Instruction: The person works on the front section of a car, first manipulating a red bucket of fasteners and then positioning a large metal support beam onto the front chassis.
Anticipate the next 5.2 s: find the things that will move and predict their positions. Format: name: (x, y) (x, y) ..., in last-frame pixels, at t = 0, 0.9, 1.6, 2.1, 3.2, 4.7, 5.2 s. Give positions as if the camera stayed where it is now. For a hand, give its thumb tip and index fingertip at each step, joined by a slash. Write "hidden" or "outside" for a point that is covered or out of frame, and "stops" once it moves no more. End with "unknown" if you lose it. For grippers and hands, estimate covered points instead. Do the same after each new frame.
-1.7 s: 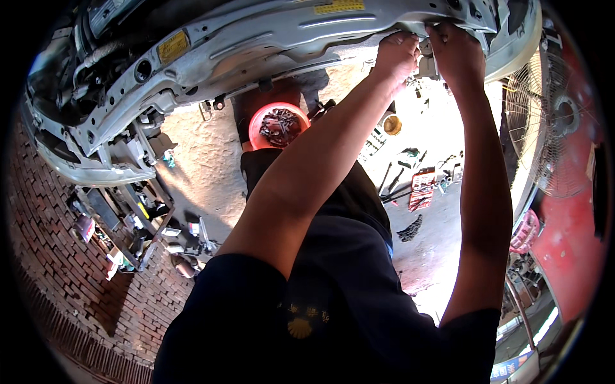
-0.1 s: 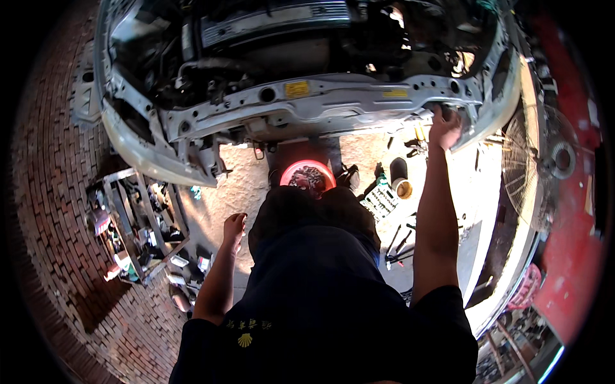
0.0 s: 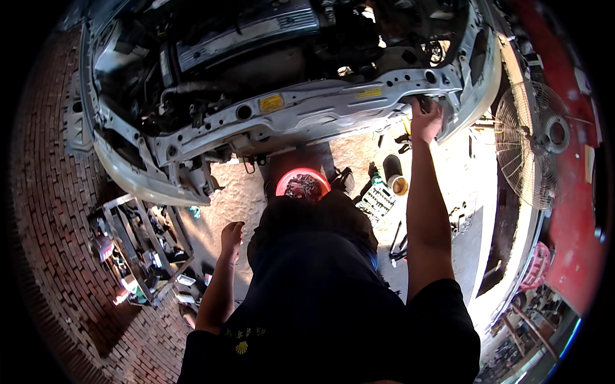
left hand: (241, 223)/(245, 225) (233, 224)/(237, 226) (231, 232)/(233, 234) (235, 230)/(238, 232) (231, 230)/(234, 231) (265, 151)/(270, 144) (271, 148)/(273, 143)
right hand: (415, 98)/(423, 100) (417, 98)/(423, 97) (414, 100)/(419, 99) (415, 98)/(419, 99) (413, 99)/(417, 101) (279, 149)/(282, 140) (270, 141)/(270, 133)

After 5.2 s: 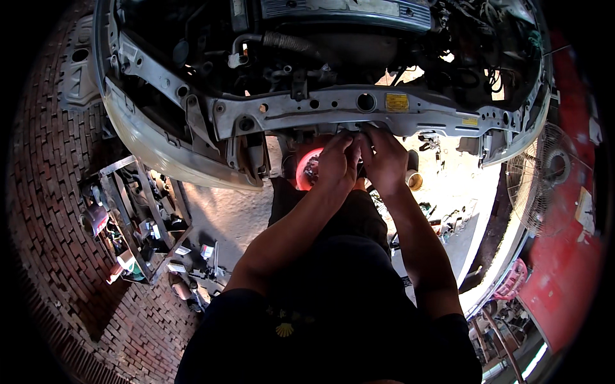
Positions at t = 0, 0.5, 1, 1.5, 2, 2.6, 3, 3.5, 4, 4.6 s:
right hand: (364, 135)/(367, 127) (362, 125)/(368, 124) (364, 122)/(369, 120) (359, 119)/(374, 124) (359, 122)/(370, 125) stops

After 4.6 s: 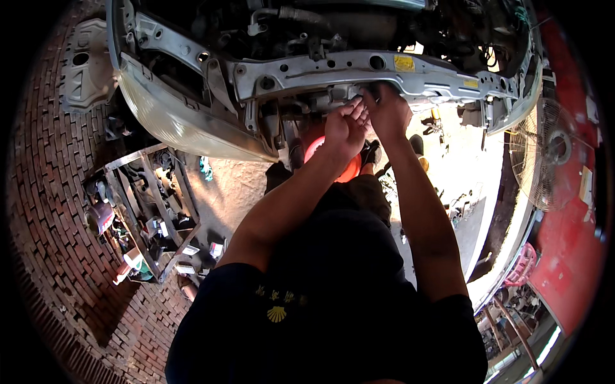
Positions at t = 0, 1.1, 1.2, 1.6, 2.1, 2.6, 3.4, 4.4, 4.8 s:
ratchet wrench with black handle: hidden (369, 147) (369, 147) (363, 148) (385, 163) (448, 191) (480, 96) (481, 110) (477, 115)
left hand: (353, 105)/(362, 97) (249, 183)/(251, 186) (244, 207)/(239, 214) (245, 226)/(241, 232) (245, 222)/(240, 221) (350, 161)/(354, 155) (342, 35)/(341, 26) (352, 36)/(344, 29) (356, 37)/(348, 33)
right hand: (365, 91)/(375, 91) (368, 181)/(370, 182) (364, 174)/(364, 175) (356, 152)/(356, 153) (377, 167)/(383, 165) (440, 190)/(433, 189) (484, 93)/(485, 94) (482, 98)/(483, 99) (482, 98)/(483, 101)

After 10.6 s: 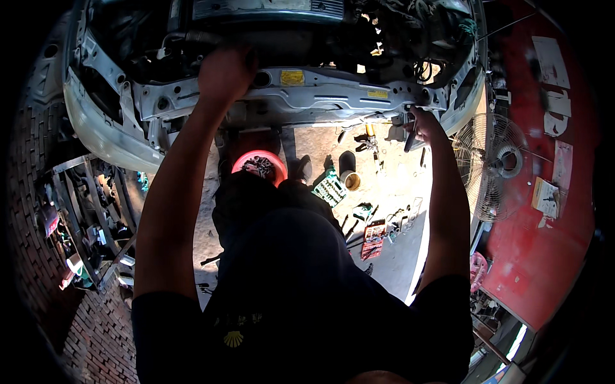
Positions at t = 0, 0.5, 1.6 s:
ratchet wrench with black handle: (411, 131) (419, 126) (283, 136)
left hand: (255, 54)/(249, 51) (257, 52)/(250, 49) (242, 119)/(253, 120)
right hand: (411, 107)/(410, 116) (410, 109)/(415, 114) (278, 112)/(271, 116)

